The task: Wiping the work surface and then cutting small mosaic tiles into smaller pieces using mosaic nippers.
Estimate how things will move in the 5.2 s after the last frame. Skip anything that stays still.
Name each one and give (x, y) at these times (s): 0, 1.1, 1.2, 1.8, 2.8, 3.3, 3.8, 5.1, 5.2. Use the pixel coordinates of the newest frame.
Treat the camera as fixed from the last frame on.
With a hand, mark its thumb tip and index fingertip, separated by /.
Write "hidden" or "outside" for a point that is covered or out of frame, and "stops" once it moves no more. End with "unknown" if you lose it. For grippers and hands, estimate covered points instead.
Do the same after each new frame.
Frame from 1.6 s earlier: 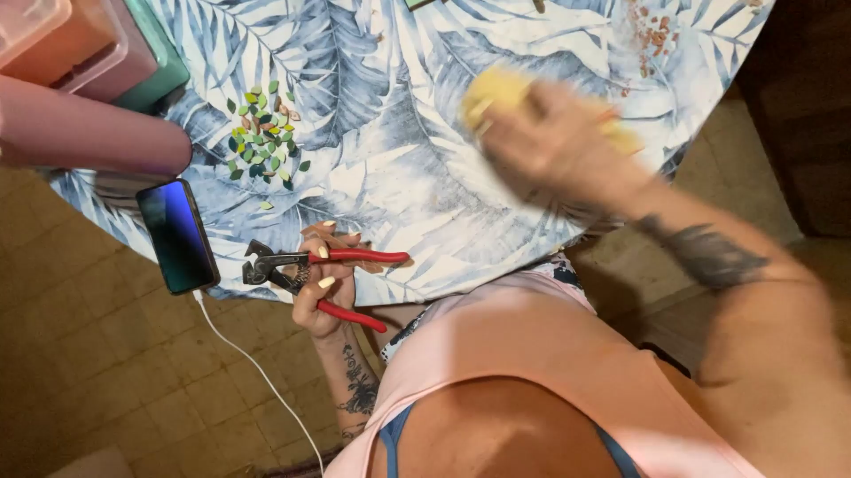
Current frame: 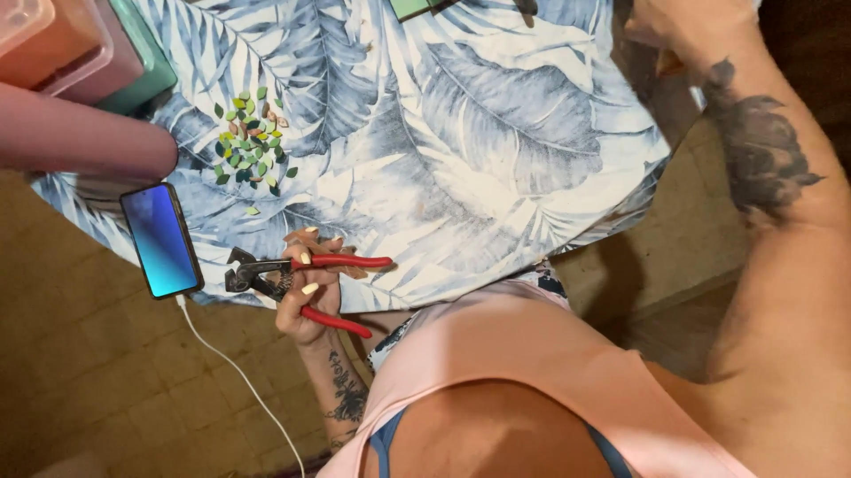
yellow cloth with orange trim: (669, 60) (577, 53) (563, 51) (435, 136) (638, 56) stops
red-handled mosaic nippers: (293, 281) (270, 312) (269, 329) (276, 327) (311, 115) (408, 72) (430, 20) (420, 70) (420, 70)
green tile strip with terracotta back: (335, 259) (307, 310) (309, 325) (316, 321) (327, 93) (332, 105) (322, 95) (317, 111) (319, 109)
left hand: (312, 288)/(307, 267) (287, 325)/(275, 319) (276, 333)/(273, 321) (285, 330)/(278, 330) (339, 112)/(309, 55) (362, 134)/(343, 69) (339, 120)/(321, 80) (325, 111)/(306, 102) (327, 111)/(310, 104)

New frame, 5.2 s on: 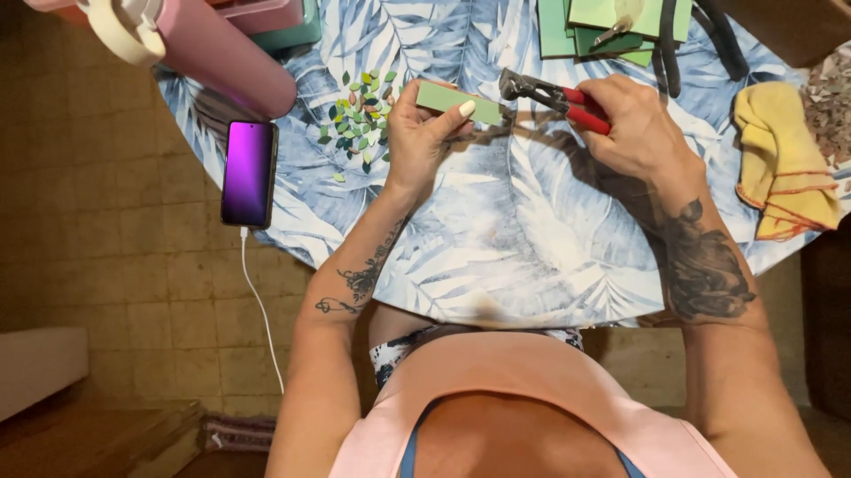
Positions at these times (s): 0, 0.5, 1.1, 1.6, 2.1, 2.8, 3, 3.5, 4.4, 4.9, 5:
green tile strip with terracotta back: (459, 104) (457, 104) (471, 114) (472, 104) (474, 107) (473, 110) (476, 113) (477, 115) stops
left hand: (466, 107)/(452, 95) (469, 108)/(451, 98) (481, 121)/(468, 113) (470, 108)/(467, 103) (473, 109)/(469, 106) (474, 111)/(472, 106) (478, 115)/(476, 109) stops
right hand: (579, 123)/(579, 95) (578, 132)/(571, 99) (603, 128)/(602, 116) (602, 125)/(597, 93) (603, 127)/(597, 97) (596, 117)/(594, 83) (593, 127)/(592, 85) (594, 129)/(591, 100) (586, 127)/(590, 91) (587, 132)/(587, 97) (588, 131)/(589, 99)

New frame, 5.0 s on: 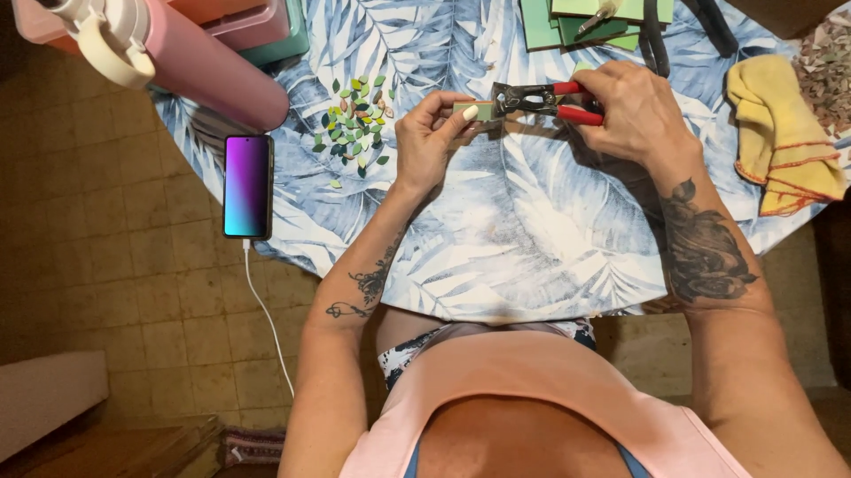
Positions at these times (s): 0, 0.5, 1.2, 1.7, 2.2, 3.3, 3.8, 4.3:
red-handled mosaic nippers: (549, 100) (563, 86) (547, 102) (550, 102) (548, 93) (543, 105) (555, 100) (626, 48)
green tile strip with terracotta back: (472, 112) (472, 109) (477, 114) (482, 117) (474, 113) (483, 118) (484, 121) (496, 202)
left hand: (472, 111)/(471, 102) (465, 106)/(466, 97) (471, 113)/(477, 102) (475, 114)/(481, 104) (467, 111)/(468, 96) (476, 117)/(481, 107) (478, 118)/(482, 108) (497, 208)/(506, 201)
right hand: (580, 118)/(579, 86) (596, 94)/(609, 95) (576, 121)/(571, 76) (586, 123)/(579, 86) (582, 96)/(589, 98) (573, 129)/(568, 75) (593, 98)/(600, 100) (618, 72)/(635, 88)

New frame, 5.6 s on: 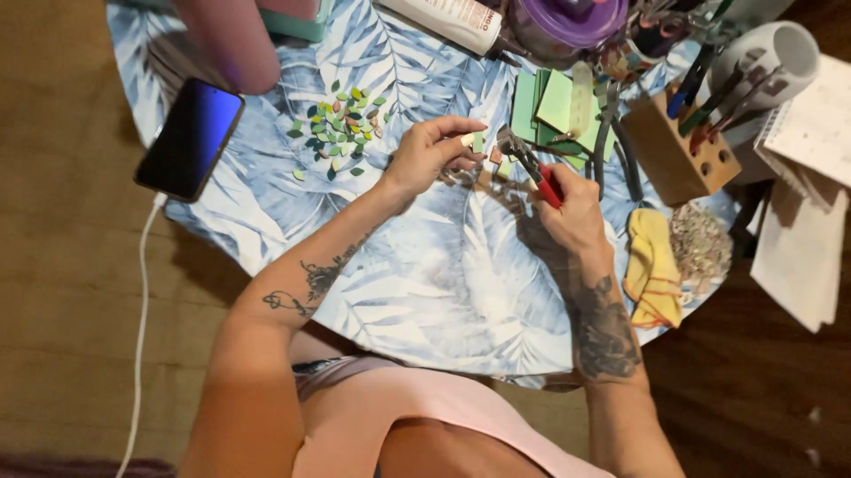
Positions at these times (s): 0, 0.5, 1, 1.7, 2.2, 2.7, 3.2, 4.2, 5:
red-handled mosaic nippers: (533, 170) (531, 178) (520, 184) (520, 188) (514, 191) (517, 190) (518, 191) (513, 189) (510, 186)
green tile strip with terracotta back: (476, 139) (468, 137) (477, 149) (476, 155) (473, 168) stops
left hand: (466, 141)/(480, 125) (462, 138)/(471, 126) (469, 151)/(476, 133) (473, 147)/(479, 138) (467, 156)/(469, 166) (466, 160)/(466, 168) (466, 158)/(475, 162) (464, 162)/(481, 153) (461, 157)/(479, 154)
right hand: (539, 202)/(538, 179) (534, 204)/(536, 183) (528, 208)/(530, 180) (527, 211)/(528, 184) (523, 219)/(521, 186) (525, 215)/(526, 190) (527, 215)/(527, 186) (522, 208)/(521, 185) (521, 198)/(524, 189)

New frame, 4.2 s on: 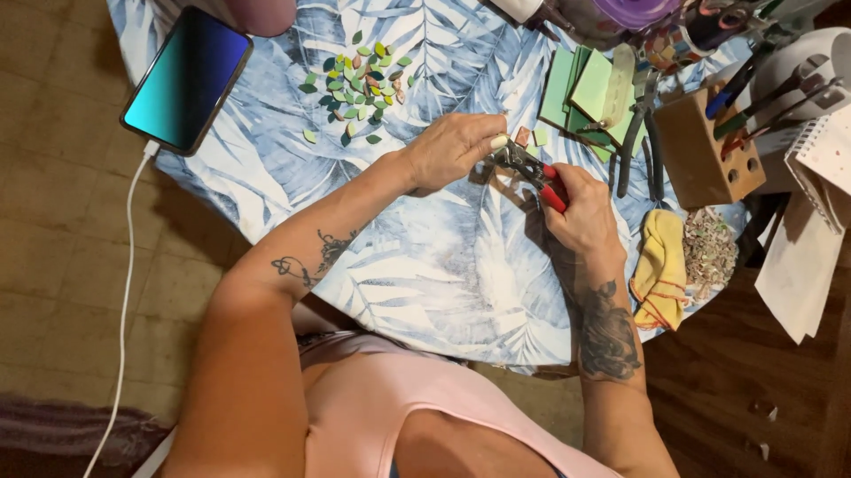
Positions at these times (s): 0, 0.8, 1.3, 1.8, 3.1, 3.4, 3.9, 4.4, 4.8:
green tile strip with terracotta back: (500, 150) (497, 145) (500, 144) (505, 159) (512, 159) (505, 164) (503, 168) (504, 168) (518, 154)
left hand: (494, 140)/(512, 132) (491, 134)/(510, 132) (494, 137)/(512, 136) (501, 152)/(512, 156) (507, 147)/(515, 155) (503, 155)/(502, 160) (501, 161)/(492, 166) (501, 160)/(492, 167) (514, 149)/(507, 155)
right hand: (546, 195)/(548, 171) (544, 184)/(549, 176) (546, 201)/(549, 165) (551, 211)/(558, 168) (550, 206)/(552, 174) (547, 212)/(551, 170) (547, 217)/(550, 172) (546, 217)/(548, 177) (552, 209)/(558, 172)

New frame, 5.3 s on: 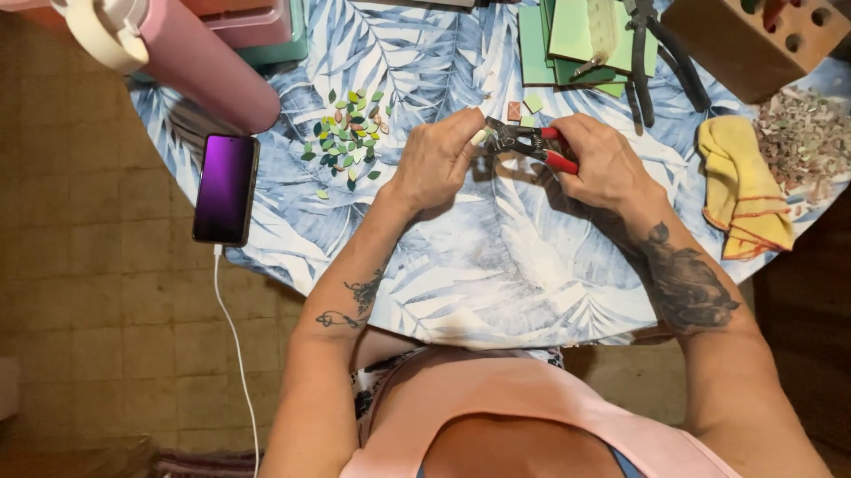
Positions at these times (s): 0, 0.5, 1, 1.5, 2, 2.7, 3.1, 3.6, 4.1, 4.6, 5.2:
red-handled mosaic nippers: (535, 143) (538, 141) (536, 143) (536, 146) (538, 147) (540, 143) (549, 140) (537, 152) (530, 164) (530, 168) (532, 173)
green tile strip with terracotta back: (485, 138) (485, 137) (482, 137) (484, 142) (485, 145) (485, 139) (483, 142) (475, 148) (475, 159) (474, 166) (477, 172)
left hand: (477, 134)/(478, 143) (475, 138)/(476, 144) (471, 140)/(480, 139) (474, 142)/(479, 146) (473, 143)/(482, 144) (474, 139)/(479, 147) (471, 141)/(485, 140) (469, 134)/(477, 141) (465, 157)/(466, 153) (472, 154)/(480, 156) (474, 158)/(488, 162)
right hand: (554, 164)/(551, 135) (557, 166)/(548, 124) (556, 174)/(546, 128) (556, 173)/(545, 136) (553, 172)/(543, 139) (559, 167)/(553, 131) (566, 167)/(560, 128) (560, 182)/(546, 141) (549, 186)/(535, 153) (553, 197)/(534, 151) (556, 200)/(537, 159)

